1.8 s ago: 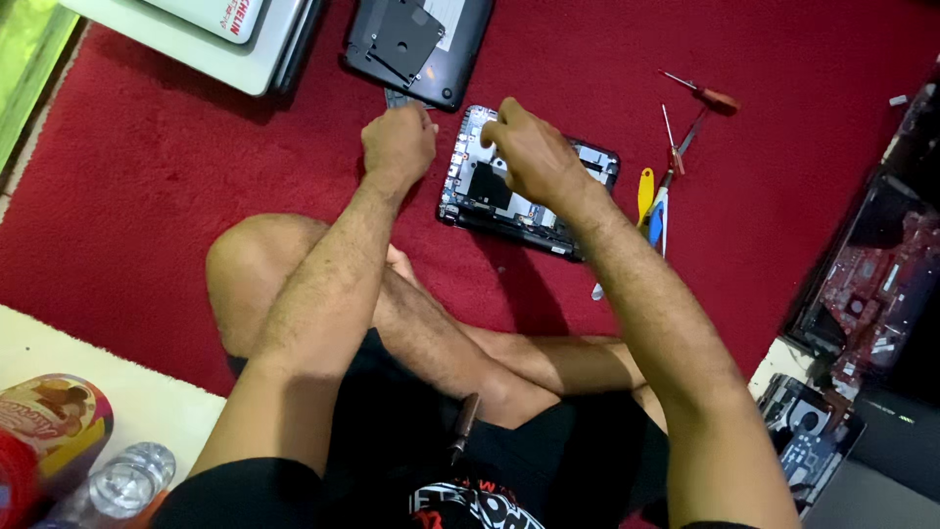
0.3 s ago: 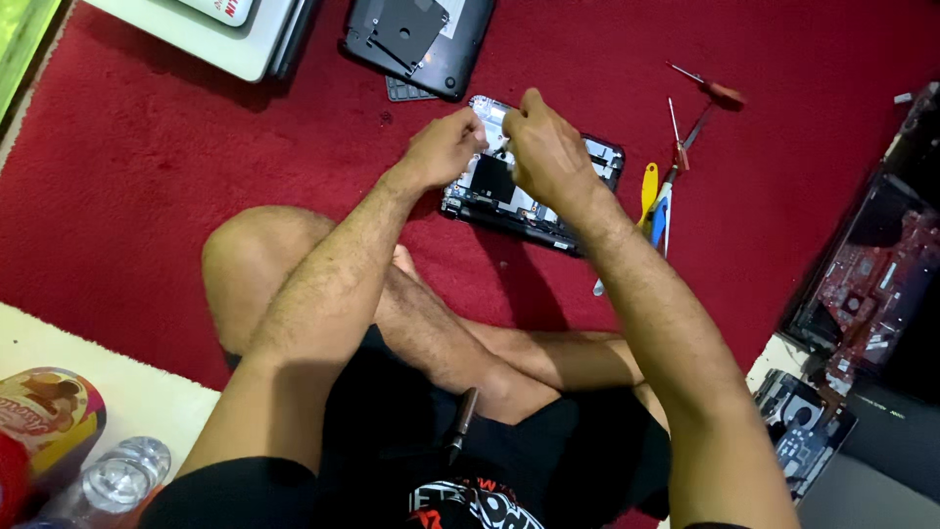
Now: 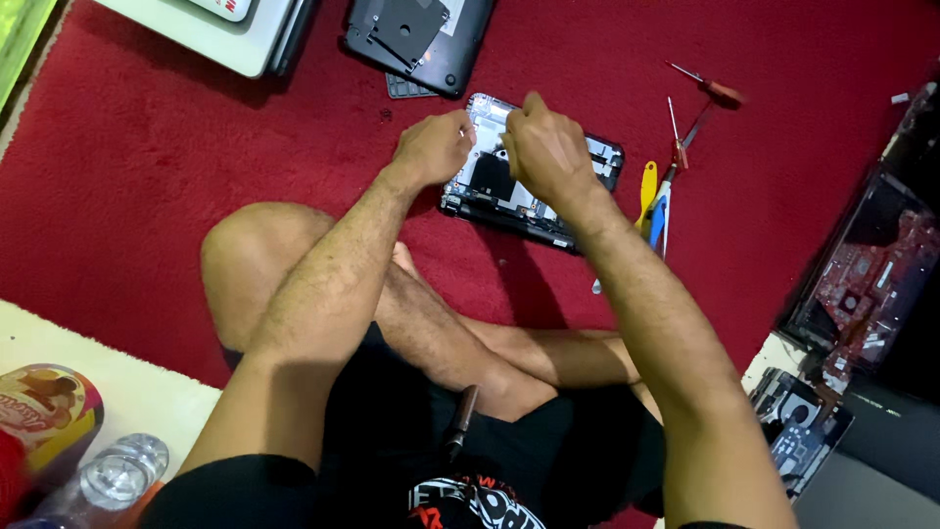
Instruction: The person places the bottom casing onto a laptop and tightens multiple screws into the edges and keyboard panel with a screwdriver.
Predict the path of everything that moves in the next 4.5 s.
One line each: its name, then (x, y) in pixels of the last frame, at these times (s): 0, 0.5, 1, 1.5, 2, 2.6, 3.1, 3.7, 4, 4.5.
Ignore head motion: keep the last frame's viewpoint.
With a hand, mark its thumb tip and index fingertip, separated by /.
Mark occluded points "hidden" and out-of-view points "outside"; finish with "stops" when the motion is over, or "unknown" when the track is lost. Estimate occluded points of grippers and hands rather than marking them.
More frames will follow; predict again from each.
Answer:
silver and black precision screwdriver: (504, 147) hidden hidden hidden hidden hidden (562, 138) (579, 156) stops
left hand: (464, 136)/(470, 142) (474, 135)/(470, 140) (476, 125)/(464, 144) (473, 126)/(464, 140) (477, 128)/(471, 139) (471, 130)/(464, 139) (498, 122)/(498, 120) (523, 133)/(519, 127) (520, 133)/(518, 131) (522, 138)/(518, 136)
right hand: (503, 133)/(521, 133) (502, 130)/(520, 124) (514, 137)/(510, 122) (508, 128)/(501, 113) (502, 136)/(519, 133) (508, 140)/(515, 130) (569, 136)/(572, 129) (601, 157)/(599, 151) (597, 157)/(601, 149) (594, 163)/(599, 151)

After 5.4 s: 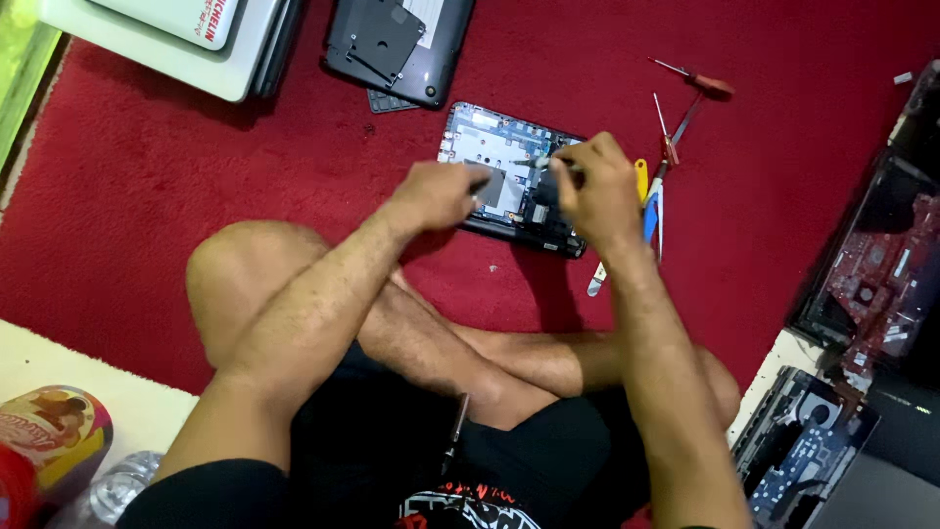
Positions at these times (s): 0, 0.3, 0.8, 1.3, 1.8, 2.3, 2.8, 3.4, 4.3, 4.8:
silver and black precision screwdriver: (552, 165) (537, 158) (608, 158) (604, 169) (600, 168) (572, 148) (557, 149) (541, 152) hidden hidden
left hand: (478, 204)/(490, 184) (486, 205)/(486, 192) (511, 144)/(514, 132) (528, 159)/(530, 128) (528, 164)/(530, 129) (504, 237)/(506, 188) (500, 231)/(509, 186) (497, 230)/(507, 188) (406, 139)/(408, 137) (402, 141)/(398, 142)
right hand: (554, 162)/(556, 157) (539, 151)/(546, 148) (661, 159)/(643, 160) (651, 170)/(642, 166) (642, 174)/(636, 165) (576, 145)/(580, 136) (563, 147)/(566, 139) (540, 141)/(557, 141) (551, 152)/(550, 137) (548, 151)/(552, 140)

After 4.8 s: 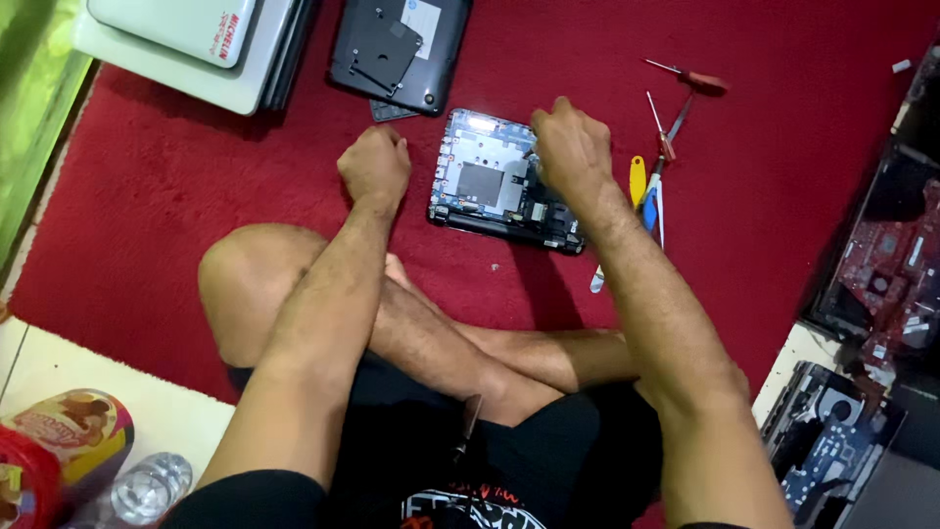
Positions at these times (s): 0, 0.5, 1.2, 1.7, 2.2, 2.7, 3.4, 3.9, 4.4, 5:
silver and black precision screwdriver: hidden (535, 165) (528, 167) (485, 192) (469, 191) (475, 194) hidden hidden hidden hidden
left hand: (401, 144)/(397, 146) (492, 154)/(491, 147) (479, 156)/(484, 157) (464, 183)/(467, 177) (460, 186)/(462, 184) stops
right hand: (541, 147)/(544, 136) (542, 170)/(547, 158) (533, 168)/(537, 160) (486, 192)/(494, 191) (472, 196)/(481, 194) (480, 185)/(486, 186) (488, 191)/(490, 193) (491, 188)/(481, 191) (468, 182)/(467, 183) (456, 186)/(459, 182)

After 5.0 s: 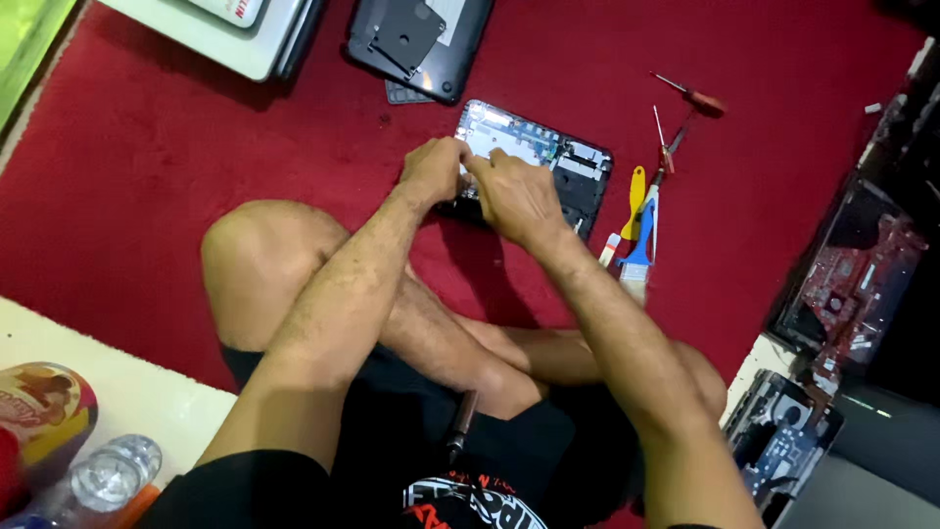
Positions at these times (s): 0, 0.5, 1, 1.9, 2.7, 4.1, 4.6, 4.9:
black square bracket plate: (408, 34) (408, 34) (408, 34) (411, 34) (565, 182) (571, 183) stops
left hand: (465, 178)/(468, 172) (468, 176)/(469, 173) (468, 171)/(472, 160) (413, 75)/(393, 19) (545, 216)/(579, 143) (528, 173)/(548, 156) (547, 199)/(555, 154) (549, 199)/(557, 151)
right hand: (475, 177)/(476, 174) (494, 184)/(482, 170) (539, 276)/(534, 264) (586, 243)/(583, 194) (575, 189)/(589, 167) (565, 209)/(597, 168) (562, 210)/(592, 168) (569, 205)/(600, 166)

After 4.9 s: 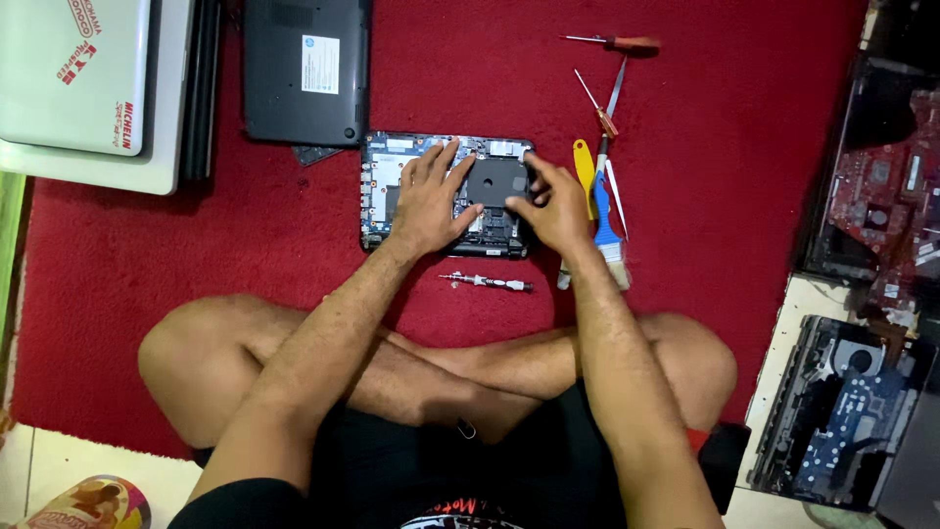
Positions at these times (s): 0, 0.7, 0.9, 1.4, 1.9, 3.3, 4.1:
small black laptop: (448, 194) (445, 195) (444, 198) (445, 210) (441, 212) (441, 212) (459, 202)
black laptop bottom casing: (305, 59) (305, 59) (305, 59) (305, 59) (305, 59) (499, 97) (468, 190)
left hand: (482, 207)/(473, 157) (392, 238)/(362, 210) (389, 237)/(356, 214) (387, 231)/(362, 225) (237, 108)/(231, 121) (288, 165)/(320, 160) (380, 232)/(366, 225)
right hand: (510, 204)/(528, 155) (508, 204)/(531, 174) (500, 222)/(526, 187) (510, 220)/(540, 195) (517, 214)/(550, 195) (577, 166)/(590, 146) (533, 199)/(548, 158)

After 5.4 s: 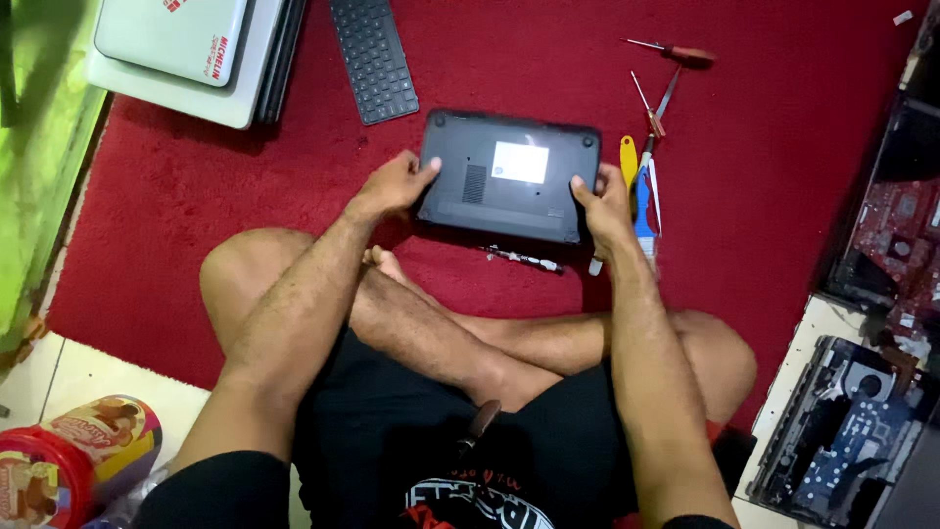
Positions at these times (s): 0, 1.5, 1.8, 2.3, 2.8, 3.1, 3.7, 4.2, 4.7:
small black laptop: (508, 179) (515, 168) (528, 171) (482, 160) (489, 142) (494, 143) (456, 175) (503, 172) (519, 175)
black laptop bottom casing: (508, 175) (509, 177) (524, 176) (487, 175) (501, 161) (510, 161) (478, 183) (513, 187) (514, 190)
left hand: (445, 163)/(419, 175) (454, 173)/(450, 144) (479, 189)/(476, 164) (466, 170)/(461, 139) (430, 140)/(429, 107) (429, 137)/(441, 114) (472, 175)/(474, 142) (451, 180)/(458, 151) (455, 175)/(463, 153)
right hand: (570, 177)/(585, 165) (581, 161)/(587, 143) (469, 174)/(475, 138) (508, 168)/(506, 139) (548, 152)/(560, 119) (557, 150)/(570, 115) (481, 180)/(486, 151) (513, 184)/(514, 158) (588, 185)/(594, 158)

